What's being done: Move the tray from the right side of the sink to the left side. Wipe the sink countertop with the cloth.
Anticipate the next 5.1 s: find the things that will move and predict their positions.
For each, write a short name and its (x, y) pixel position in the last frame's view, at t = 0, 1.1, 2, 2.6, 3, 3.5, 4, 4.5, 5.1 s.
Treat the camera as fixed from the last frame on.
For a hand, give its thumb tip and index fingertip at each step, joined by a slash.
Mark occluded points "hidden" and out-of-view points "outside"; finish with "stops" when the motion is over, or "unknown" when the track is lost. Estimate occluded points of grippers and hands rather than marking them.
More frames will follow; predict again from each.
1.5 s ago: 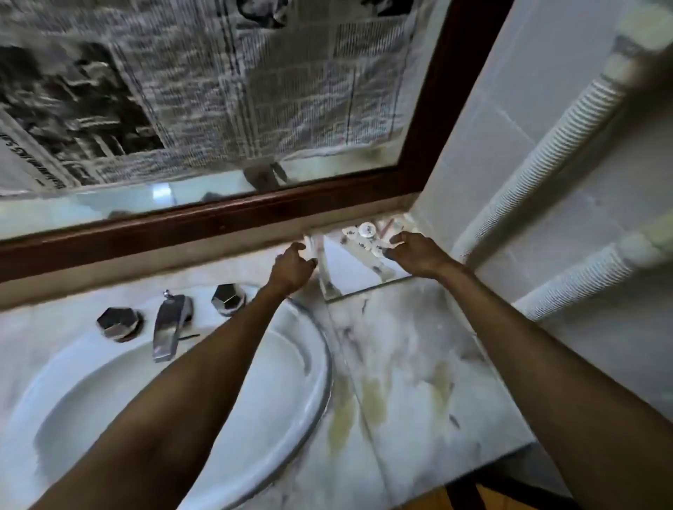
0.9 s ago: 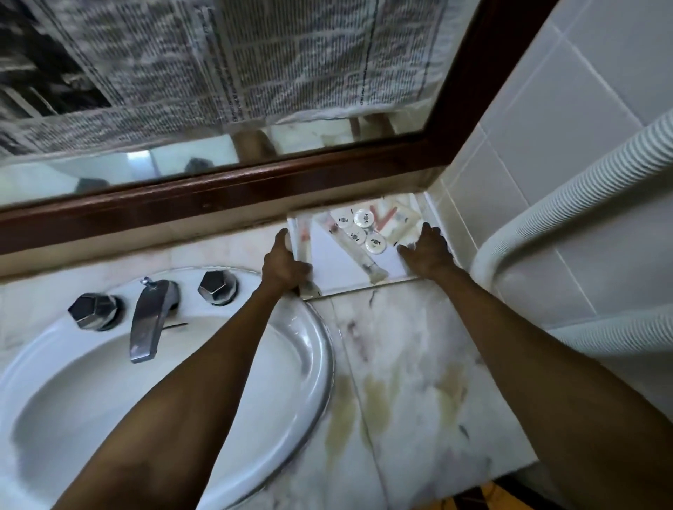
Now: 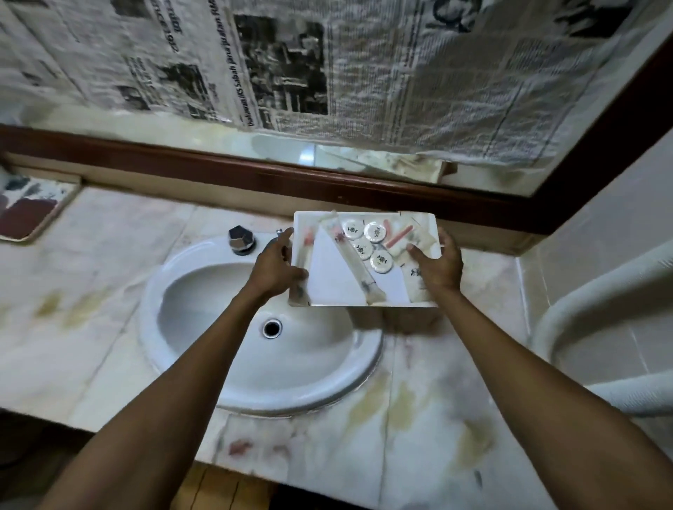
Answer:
white tray with toiletries: (365, 259) (9, 312) outside outside outside outside outside stops
dark red cloth: (23, 218) (23, 218) (23, 218) (23, 218) (23, 218) (23, 218) (23, 218) (28, 217) (59, 184)
left hand: (306, 274)/(296, 230) outside outside outside outside outside outside outside/(2, 197) (35, 166)/(40, 150)
right hand: (408, 247)/(434, 232) (15, 277)/(57, 248) outside outside outside outside (46, 221)/(61, 213) (63, 220)/(91, 212) (117, 232)/(137, 224)

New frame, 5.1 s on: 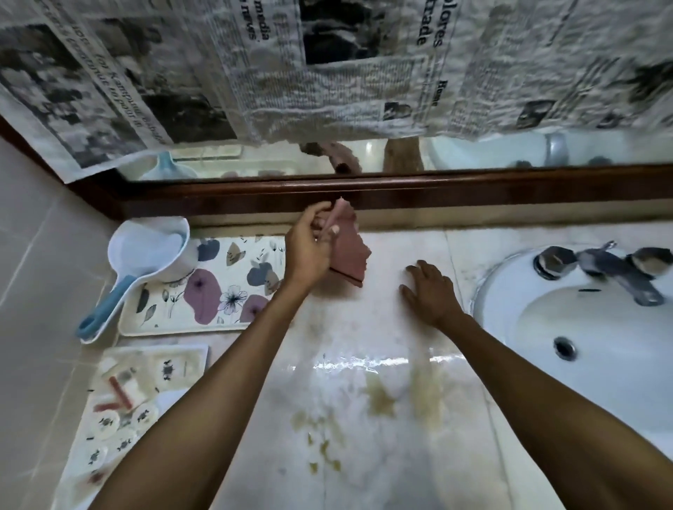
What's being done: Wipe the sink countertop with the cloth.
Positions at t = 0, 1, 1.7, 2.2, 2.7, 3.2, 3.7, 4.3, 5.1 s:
dark red cloth: (345, 244) (360, 255) (408, 252) (404, 251) (398, 283) (430, 372) (437, 361) (451, 372) (387, 423)
left hand: (333, 229)/(329, 206) (387, 253)/(370, 235) (435, 253)/(424, 233) (430, 259)/(432, 237) (422, 300)/(430, 277) (465, 398)/(471, 371) (475, 390)/(472, 356) (492, 403)/(488, 367) (422, 460)/(427, 422)
right hand: (404, 287)/(410, 270) (488, 291)/(497, 274) (506, 290)/(514, 272) (507, 288)/(513, 270) (495, 285)/(515, 269) (495, 296)/(516, 277) (502, 338)/(515, 311) (507, 338)/(514, 313) (427, 349)/(427, 325)

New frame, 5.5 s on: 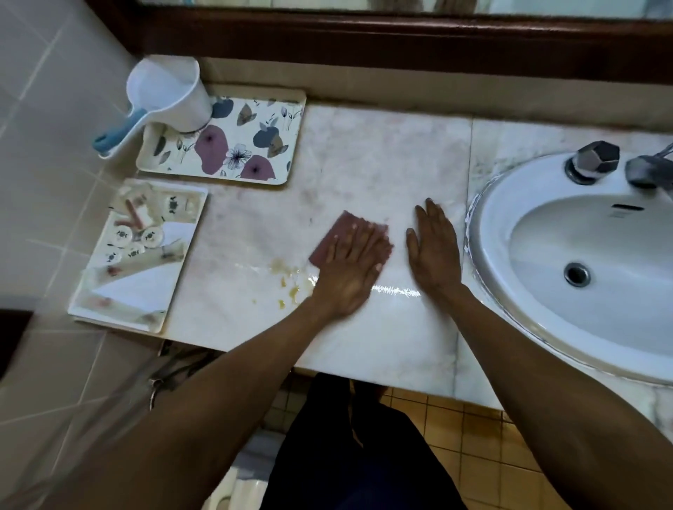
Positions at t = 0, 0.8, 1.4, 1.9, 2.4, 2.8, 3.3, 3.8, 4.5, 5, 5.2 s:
dark red cloth: (350, 243) (296, 294) (281, 303) (275, 285) (214, 263) (193, 299) (285, 315) (374, 270) (461, 308) (386, 316) (493, 351)
left hand: (374, 264)/(379, 235) (326, 315)/(330, 284) (311, 325)/(315, 294) (304, 303)/(303, 273) (241, 260)/(233, 235) (224, 302)/(217, 273) (308, 347)/(321, 318) (404, 287)/(403, 259) (497, 325)/(492, 290) (418, 319)/(400, 288) (530, 371)/(525, 333)
right hand: (414, 231)/(421, 209) (356, 226)/(365, 205) (349, 233)/(359, 210) (347, 237)/(357, 215) (321, 247)/(335, 224) (320, 248)/(334, 224) (392, 254)/(397, 241) (524, 284)/(539, 266) (556, 309)/(550, 318) (630, 342)/(633, 374) (630, 346)/(628, 371)

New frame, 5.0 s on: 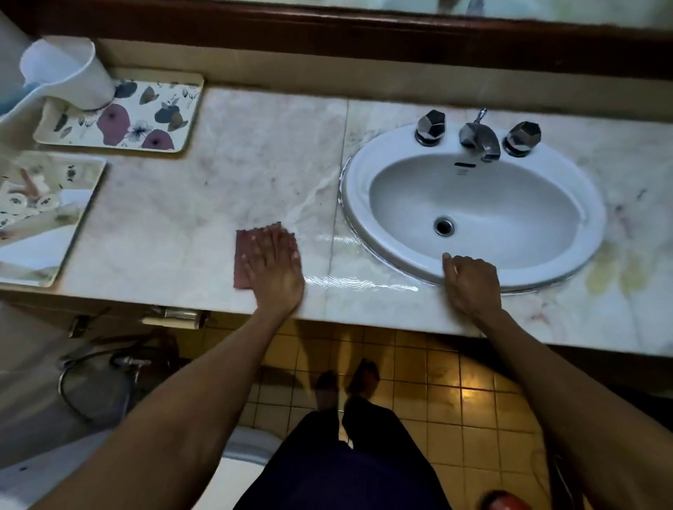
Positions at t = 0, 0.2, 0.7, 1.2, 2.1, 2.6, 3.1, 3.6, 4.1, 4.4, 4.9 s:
dark red cloth: (266, 256) (353, 276) (326, 254) (451, 315) (590, 289) (647, 267) (668, 254) (617, 286) (630, 307) outside (630, 262)
left hand: (293, 255)/(279, 232) (380, 288)/(376, 258) (354, 265)/(351, 237) (480, 331)/(476, 299) (619, 301)/(613, 275) (663, 294)/outside outside (644, 301)/(639, 272) (646, 329)/(658, 305) outside (660, 271)/(648, 248)
right hand: (450, 256)/(459, 284) (450, 259)/(455, 282) (468, 271)/(465, 269) (539, 301)/(531, 273) outside outside outside outside outside outside outside

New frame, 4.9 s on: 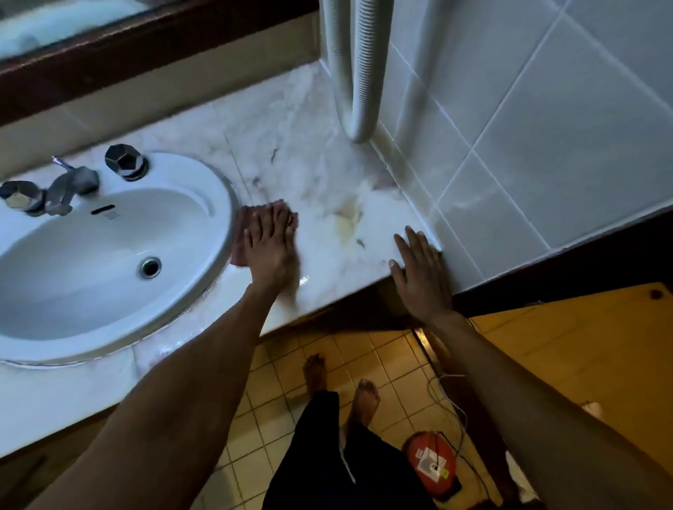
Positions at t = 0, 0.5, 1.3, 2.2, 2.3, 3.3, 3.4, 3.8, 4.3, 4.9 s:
dark red cloth: (264, 233) (313, 236) (331, 183) (267, 206) (268, 201) (210, 115) (239, 102) (237, 97) (295, 73) (286, 72)
left hand: (288, 230)/(281, 209) (331, 262)/(344, 238) (350, 200)/(363, 183) (293, 222)/(293, 197) (291, 217)/(292, 191) (232, 110)/(225, 95) (260, 103)/(259, 87) (257, 109)/(264, 93) (312, 88)/(325, 75) (305, 78)/(312, 62)
right hand: (393, 263)/(399, 235) (395, 261)/(409, 238) (405, 259)/(415, 244) (328, 187)/(337, 172) (318, 176)/(326, 161) (290, 130)/(298, 111) (290, 129)/(298, 110) (301, 125)/(318, 107) stops

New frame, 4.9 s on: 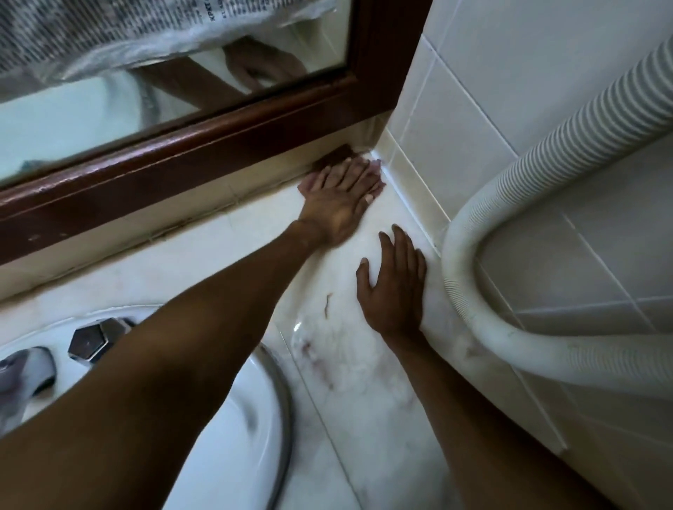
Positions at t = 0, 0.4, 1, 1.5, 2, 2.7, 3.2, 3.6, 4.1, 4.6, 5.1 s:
dark red cloth: (340, 181) (272, 216) (316, 356) outside outside outside outside outside outside outside outside
left hand: (369, 194)/(374, 166) (304, 223)/(303, 195) (355, 369)/(340, 329) outside/(327, 492) outside outside outside outside outside outside outside
right hand: (371, 262)/(388, 235) (371, 262)/(387, 239) (379, 309)/(386, 275) (343, 365)/(341, 332) outside outside outside outside outside outside outside

